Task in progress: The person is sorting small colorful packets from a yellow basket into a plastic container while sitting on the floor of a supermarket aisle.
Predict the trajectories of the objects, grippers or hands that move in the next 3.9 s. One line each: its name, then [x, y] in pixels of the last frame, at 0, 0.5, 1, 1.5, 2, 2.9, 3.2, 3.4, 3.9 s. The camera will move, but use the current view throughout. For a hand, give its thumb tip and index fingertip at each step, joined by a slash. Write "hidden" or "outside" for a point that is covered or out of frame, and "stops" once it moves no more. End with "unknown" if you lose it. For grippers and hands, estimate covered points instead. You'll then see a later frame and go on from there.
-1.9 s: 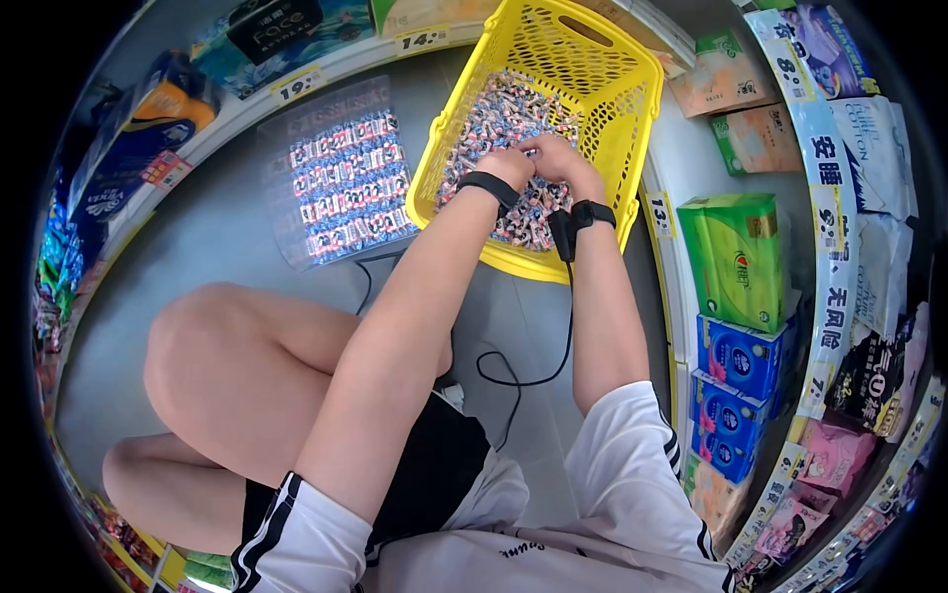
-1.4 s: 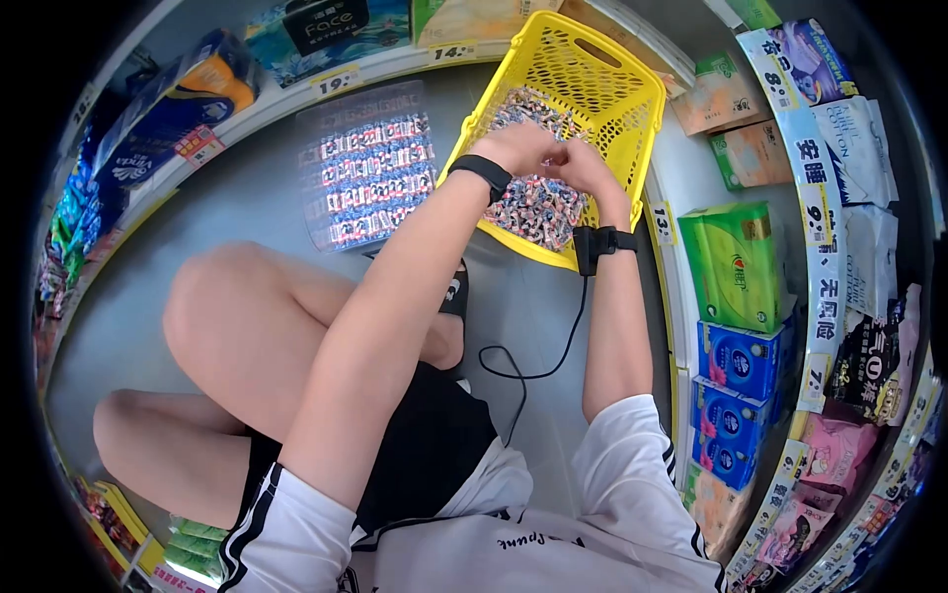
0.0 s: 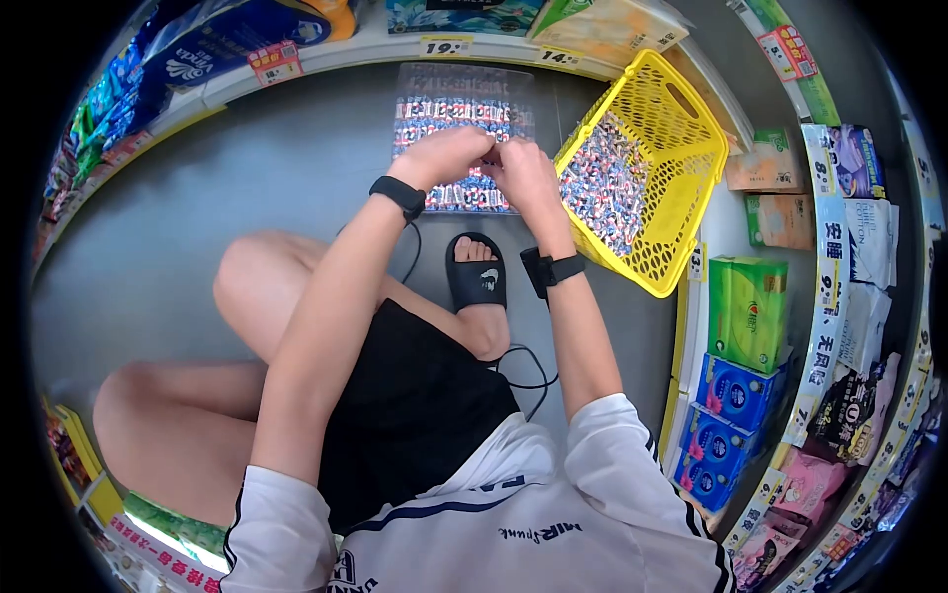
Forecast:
small bunch of blue-white wrapped candies: [490, 157] [474, 181] [465, 187] [466, 187] [462, 189] [463, 188] hidden hidden hidden
left hand: [476, 158]/[482, 154] [449, 179]/[457, 175] [449, 197]/[452, 193] [444, 199]/[448, 195] [441, 201]/[442, 199] [439, 198]/[444, 196] [440, 189]/[445, 185] [466, 182]/[470, 178] [554, 173]/[559, 174]
right hand: [486, 164]/[494, 156] [477, 187]/[483, 182] [464, 193]/[474, 190] [467, 192]/[471, 187] [469, 193]/[470, 190] [472, 186]/[473, 186] [474, 192]/[477, 192] [472, 205]/[474, 199] [584, 189]/[575, 184]

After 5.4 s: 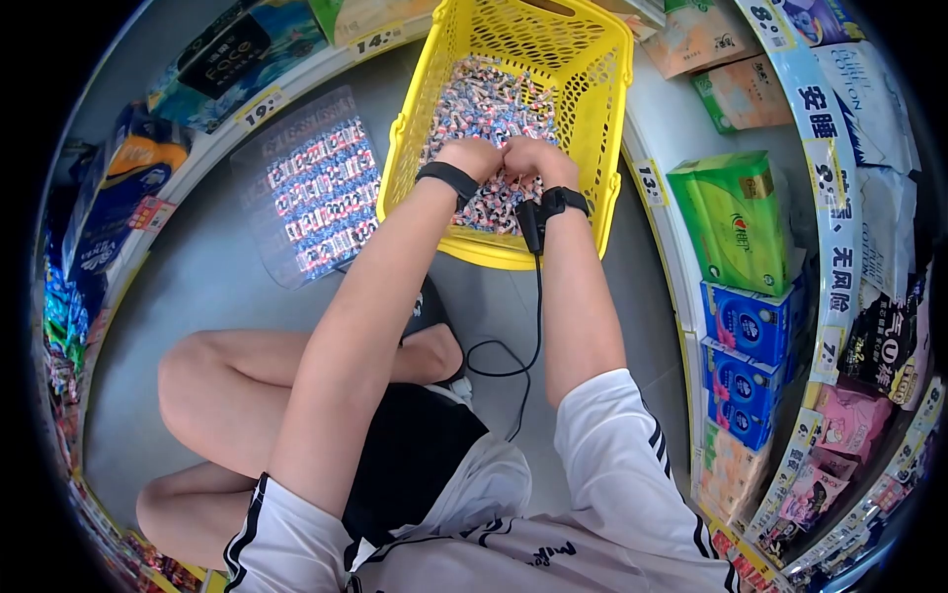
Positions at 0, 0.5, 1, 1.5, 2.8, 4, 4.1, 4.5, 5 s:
small bunch of blue-white wrapped candies: [502, 150] [503, 151] [505, 145] [482, 132] [313, 206] [350, 233] [348, 233] [345, 234] hidden
left hand: [486, 166]/[485, 165] [493, 161]/[492, 157] [497, 160]/[492, 148] [453, 139]/[469, 130] [301, 222]/[307, 211] [330, 254]/[335, 243] [330, 248]/[335, 243] [292, 238]/[297, 233] [277, 160]/[285, 149]
right hand: [507, 166]/[502, 168] [495, 164]/[498, 166] [496, 162]/[500, 155] [475, 157]/[480, 142] [319, 226]/[325, 213] [360, 226]/[363, 222] [357, 227]/[360, 223] [347, 223]/[351, 219] [309, 179]/[309, 173]

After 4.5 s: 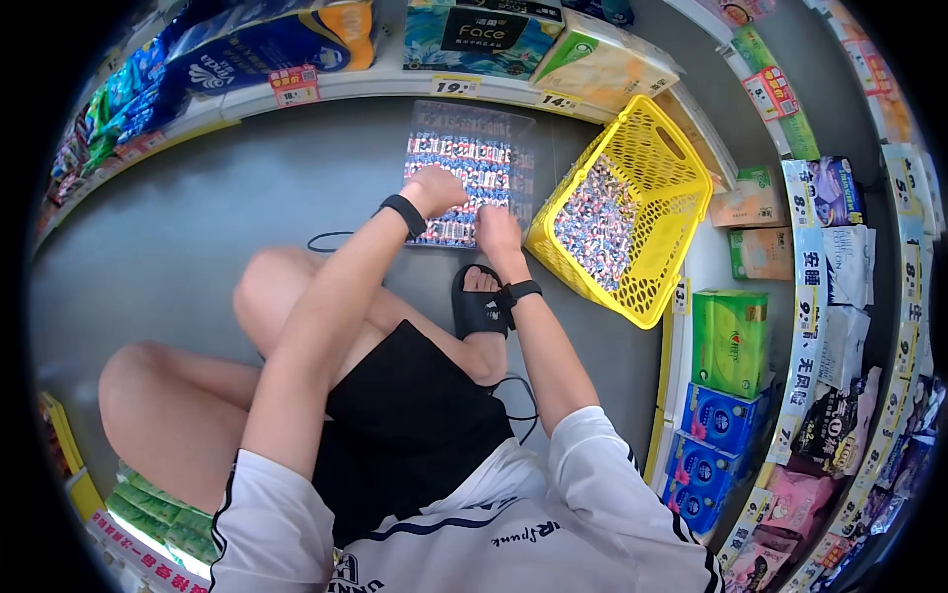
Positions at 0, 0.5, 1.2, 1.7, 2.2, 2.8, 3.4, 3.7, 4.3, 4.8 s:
small bunch of blue-white wrapped candies: hidden hidden hidden [607, 212] [598, 213] [629, 202] [579, 155] [531, 159] [486, 183] [470, 186]
left hand: [438, 199]/[443, 198] [523, 137]/[528, 134] [607, 179]/[609, 182] [600, 221]/[595, 222] [593, 226]/[586, 225] [609, 205]/[618, 204] [557, 159]/[572, 145] [515, 169]/[519, 151] [460, 179]/[474, 176] [450, 199]/[461, 192]
right hand: [482, 217]/[484, 216] [548, 167]/[546, 163] [611, 192]/[612, 193] [603, 221]/[593, 207] [598, 225]/[587, 212] [625, 212]/[617, 194] [571, 166]/[571, 158] [524, 167]/[526, 150] [483, 194]/[489, 185] [477, 190]/[474, 167]

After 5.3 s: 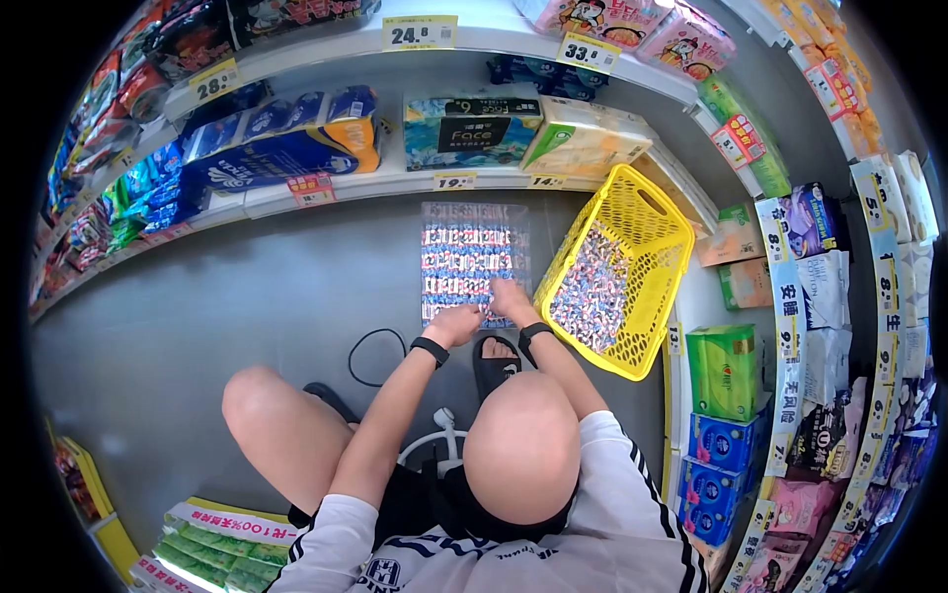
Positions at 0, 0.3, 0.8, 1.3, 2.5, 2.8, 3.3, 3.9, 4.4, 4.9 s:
small bunch of blue-white wrapped candies: hidden hidden hidden hidden hidden hidden hidden [607, 303] [618, 286] [587, 271]
left hand: [471, 324]/[475, 315] [483, 337]/[483, 312] [490, 337]/[482, 316] [491, 334]/[482, 313] [587, 288]/[585, 280] [586, 293]/[583, 292] [599, 308]/[602, 308] [598, 318]/[594, 316] [606, 307]/[605, 301] [578, 280]/[586, 268]
right hand: [494, 300]/[495, 285] [488, 309]/[492, 291] [486, 310]/[488, 302] [488, 307]/[485, 300] [589, 283]/[588, 270] [604, 293]/[599, 289] [602, 315]/[600, 312] [599, 312]/[596, 303] [603, 300]/[602, 290] [577, 285]/[581, 271]

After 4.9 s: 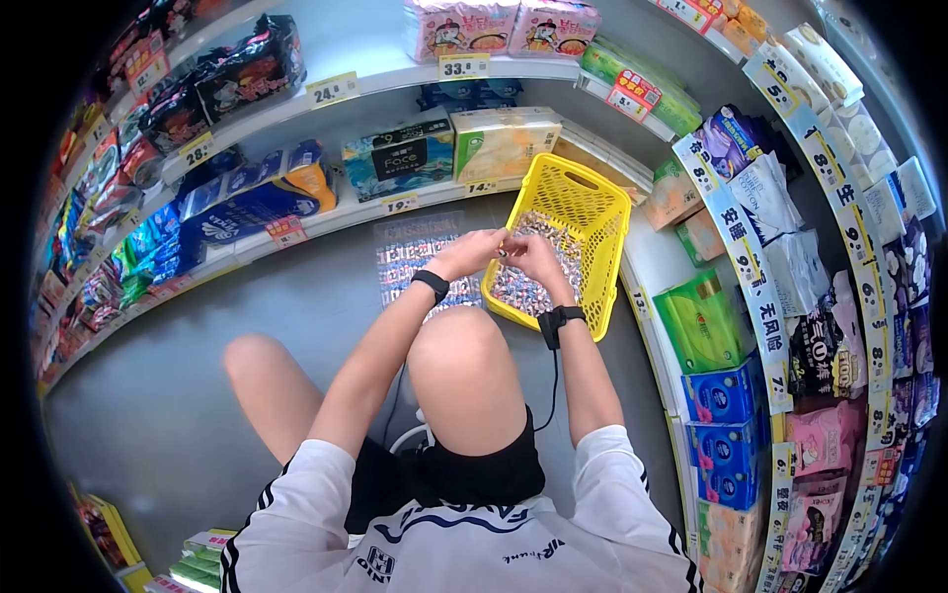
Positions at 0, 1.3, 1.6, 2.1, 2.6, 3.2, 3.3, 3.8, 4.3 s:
small bunch of blue-white wrapped candies: [507, 243] [434, 255] [431, 259] [438, 279] [446, 304] stops
left hand: [498, 251]/[502, 239] [428, 264]/[425, 257] [426, 265]/[424, 259] [424, 289]/[424, 272] [429, 312]/[432, 310] [442, 317]/[446, 312] stops
right hand: [503, 258]/[506, 246] [441, 264]/[435, 254] [439, 267]/[433, 257] [446, 279]/[446, 275] [460, 301]/[462, 299] [451, 306]/[457, 305] stops

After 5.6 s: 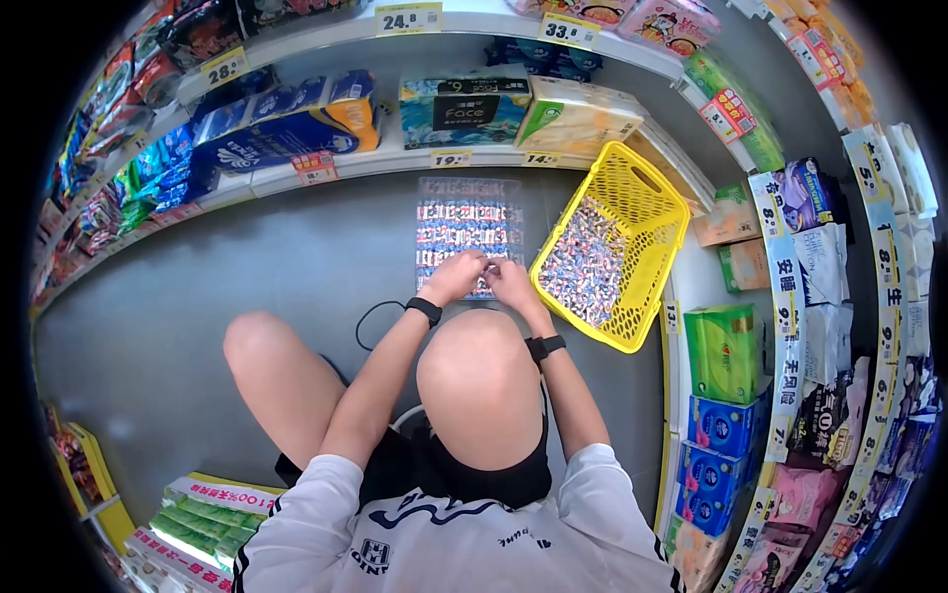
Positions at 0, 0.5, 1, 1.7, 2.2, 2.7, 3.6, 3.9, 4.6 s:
small bunch of blue-white wrapped candies: hidden hidden hidden [584, 286] [593, 279] [591, 274] [514, 219] [491, 237] [481, 254]
left hand: [476, 268]/[483, 261] [541, 261]/[545, 259] [577, 270]/[576, 270] [572, 292]/[572, 290] [572, 286]/[581, 290] [575, 286]/[586, 286] [513, 223]/[513, 200] [494, 228]/[488, 216] [481, 252]/[472, 243]
right hand: [485, 270]/[487, 258] [565, 265]/[568, 253] [590, 275]/[592, 269] [586, 294]/[583, 291] [589, 289]/[594, 282] [598, 277]/[597, 271] [518, 234]/[523, 210] [488, 253]/[494, 231] [475, 264]/[483, 256]

